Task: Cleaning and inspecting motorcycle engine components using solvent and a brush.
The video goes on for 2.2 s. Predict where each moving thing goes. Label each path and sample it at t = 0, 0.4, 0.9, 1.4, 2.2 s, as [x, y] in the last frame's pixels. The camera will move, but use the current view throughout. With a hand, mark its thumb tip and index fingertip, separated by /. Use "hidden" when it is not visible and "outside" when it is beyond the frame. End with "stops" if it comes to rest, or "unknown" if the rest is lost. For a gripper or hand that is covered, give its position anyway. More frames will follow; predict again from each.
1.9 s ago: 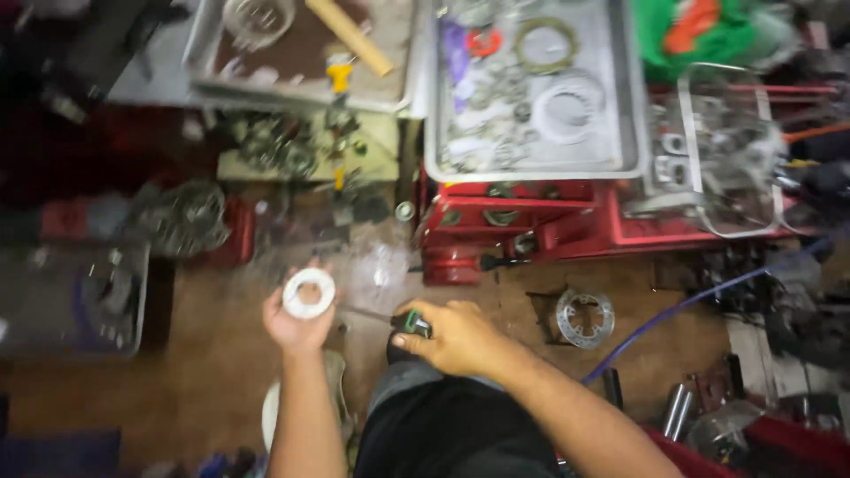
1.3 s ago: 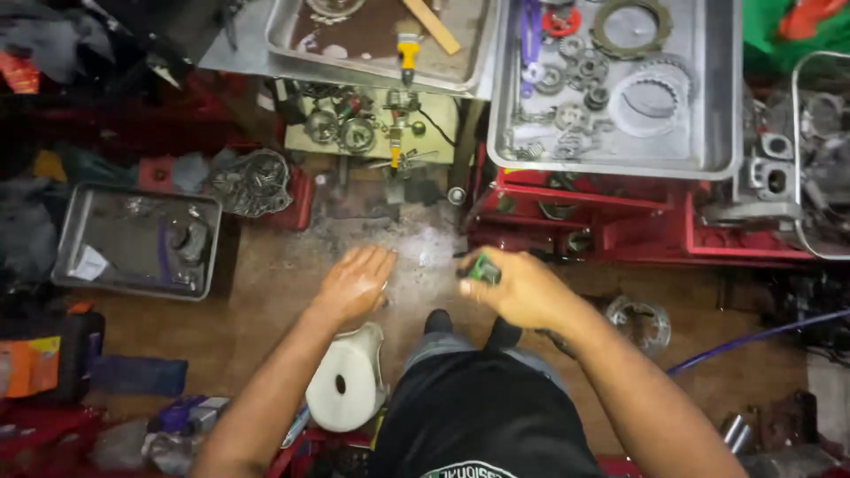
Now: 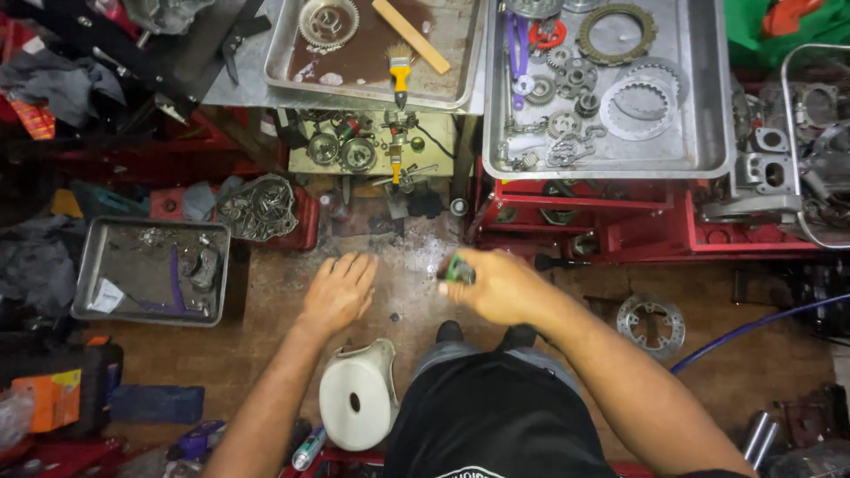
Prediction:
metal starter clutch ring: hidden [346, 290] [338, 286] [362, 264] [417, 246]
green air blow gun with blue hose: [457, 271] [451, 280] [444, 297] [494, 238] [575, 203]
left hand: [371, 291]/[374, 266] [340, 266]/[352, 261] [311, 276]/[330, 257] [335, 254]/[357, 234] [398, 230]/[411, 222]
right hand: [437, 298]/[444, 284] [438, 299]/[441, 283] [431, 322]/[436, 307] [484, 262]/[485, 251] [574, 213]/[568, 212]

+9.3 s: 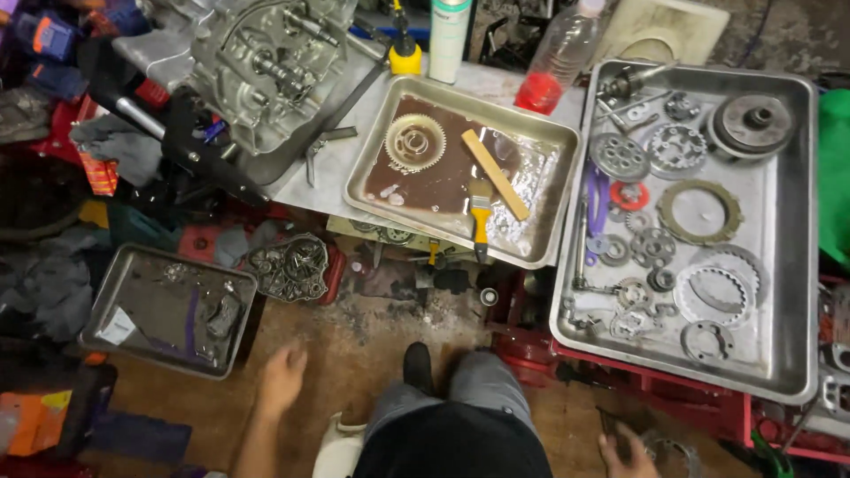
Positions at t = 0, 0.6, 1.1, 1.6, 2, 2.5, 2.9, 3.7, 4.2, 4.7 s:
large steel gear: [414, 142] [414, 142] [420, 149] [429, 141] [424, 142] [425, 127] [419, 135] [421, 141] [423, 144] [423, 147]
yellow-handled paintbrush: [479, 219] [478, 213] [485, 179] [465, 132] [455, 133] [427, 157] [456, 152] [444, 168] [448, 171] [460, 141]
left hand: [305, 354]/[301, 345] [390, 190]/[387, 160] [419, 158]/[418, 111] [436, 141]/[432, 120] [432, 142]/[428, 120] [408, 100]/[417, 104] [405, 105]/[413, 112] [401, 116]/[408, 119] [402, 121]/[408, 122] [408, 119]/[412, 122]
right hand: [599, 424]/[616, 409] [483, 226]/[468, 217] [481, 179]/[485, 162] [453, 133]/[456, 124] [444, 131]/[449, 120] [416, 151]/[419, 140] [436, 146]/[442, 136] [427, 164]/[432, 154] [428, 166]/[436, 158] [442, 133]/[449, 123]

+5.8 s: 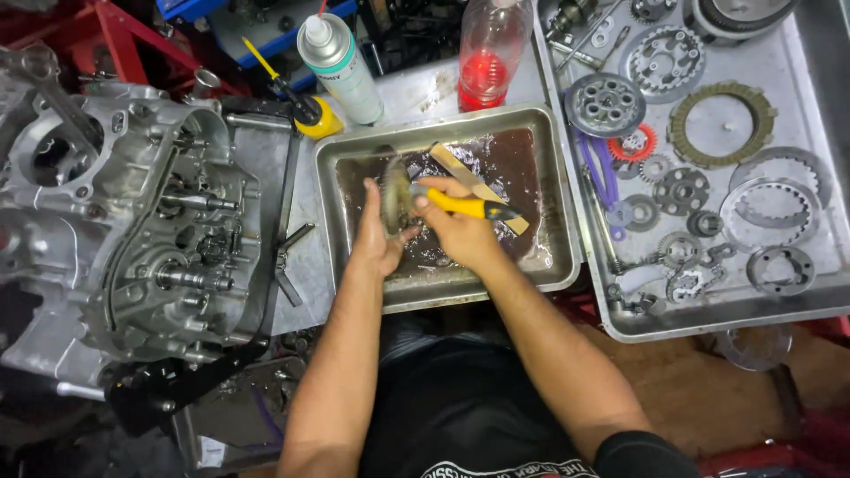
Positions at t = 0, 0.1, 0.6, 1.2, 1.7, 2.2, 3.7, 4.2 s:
large steel gear: [394, 197] [396, 198] [405, 201] [406, 210] [412, 210] [414, 210] [404, 207] [410, 202]
yellow-handled paintbrush: [452, 203] [446, 209] [438, 212] [424, 207] [461, 246] [449, 230] stops
wooden wire brush: [475, 186] [475, 186] [475, 186] [475, 186] [475, 186] [444, 181] [402, 178] [397, 190]
left hand: [360, 178]/[403, 178] [348, 185]/[409, 180] [370, 191]/[403, 193] [372, 191]/[400, 191] [392, 207]/[392, 205] [405, 218]/[399, 195] [386, 199]/[396, 195] [385, 203]/[395, 200]
right hand: [420, 200]/[419, 181] [417, 210]/[415, 189] [419, 219]/[421, 201] [409, 218]/[408, 206] [476, 244]/[468, 233] [451, 202]/[445, 182] [415, 211]/[408, 190] [414, 217]/[406, 194]

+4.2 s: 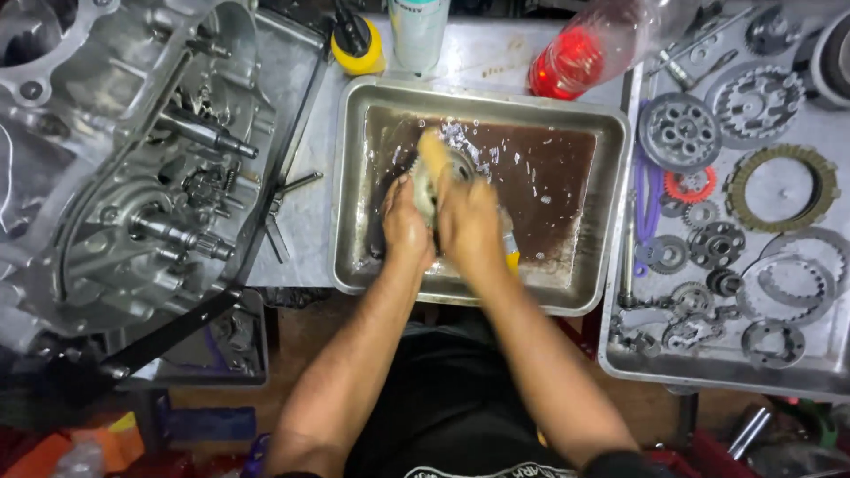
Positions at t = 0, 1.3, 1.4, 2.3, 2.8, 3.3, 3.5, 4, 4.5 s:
yellow-handled paintbrush: [510, 252] [510, 252] [510, 252] [510, 252] [510, 252] [510, 252] [510, 252] [498, 240] [486, 236]
wooden wire brush: [440, 170] [434, 165] [440, 155] [427, 206] [434, 172] [525, 169] [537, 180] [530, 211] [530, 211]
left hand: [414, 176]/[425, 174] [416, 176]/[421, 172] [419, 175]/[423, 171] [404, 180]/[409, 176] [408, 181]/[413, 178] [404, 188]/[412, 189] [403, 190]/[408, 189] stops
right hand: [445, 202]/[444, 174] [441, 204]/[439, 177] [447, 190]/[436, 201] [434, 230]/[431, 202] [437, 221]/[437, 198] [519, 199]/[524, 173] [536, 214]/[532, 195] [469, 241]/[461, 215] [451, 231]/[443, 209]

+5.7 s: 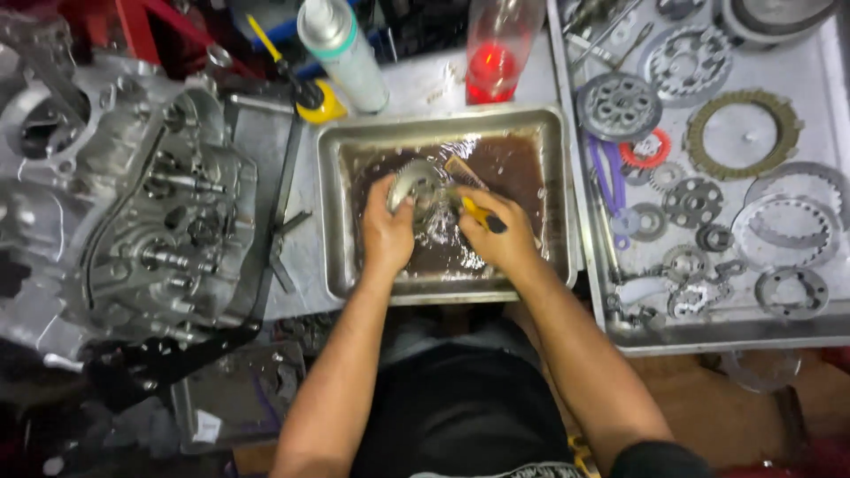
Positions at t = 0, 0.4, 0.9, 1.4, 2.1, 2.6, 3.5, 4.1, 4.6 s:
large steel gear: [417, 190] [426, 189] [429, 213] [409, 222] [403, 225] [408, 226] [410, 231] [415, 222] [407, 213]
yellow-handled paintbrush: [471, 208] [454, 230] [492, 236] [440, 217] [444, 222] [443, 239] [434, 210] [466, 224] [476, 245]
left hand: [416, 203]/[402, 179] [424, 200]/[418, 176] [406, 204]/[418, 192] [379, 198]/[393, 188] [374, 198]/[386, 193] [372, 200]/[384, 204] [371, 209]/[384, 204] [401, 205]/[399, 195] [409, 219]/[376, 199]
right hand: [457, 221]/[453, 198] [447, 226]/[449, 213] [468, 233]/[468, 217] [421, 224]/[414, 208] [423, 229]/[418, 211] [441, 254]/[437, 239] [429, 219]/[427, 203] [451, 231]/[451, 211] [466, 250]/[454, 233]

